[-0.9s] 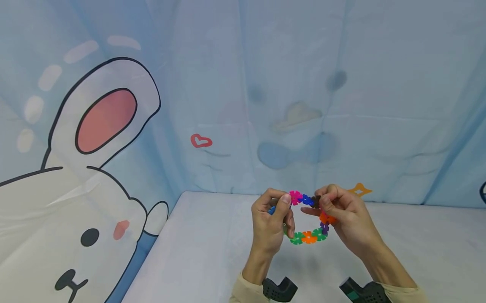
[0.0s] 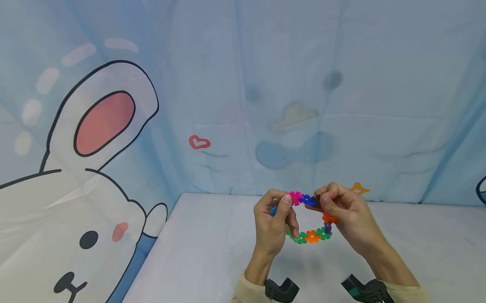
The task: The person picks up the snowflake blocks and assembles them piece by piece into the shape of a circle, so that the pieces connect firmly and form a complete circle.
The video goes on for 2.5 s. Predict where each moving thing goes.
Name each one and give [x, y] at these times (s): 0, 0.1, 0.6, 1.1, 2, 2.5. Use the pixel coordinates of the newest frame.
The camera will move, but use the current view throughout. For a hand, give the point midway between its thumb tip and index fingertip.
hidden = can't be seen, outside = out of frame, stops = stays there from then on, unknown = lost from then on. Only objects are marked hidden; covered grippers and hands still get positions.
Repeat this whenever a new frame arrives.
multicolored snowflake block ring: [305, 217] [304, 217] [303, 229] [311, 241] stops
left hand: [303, 199] [302, 197] [294, 205] [305, 214] [300, 229] [300, 228]
right hand: [333, 201] [332, 200] [334, 217] [346, 234] [347, 245] [344, 244]

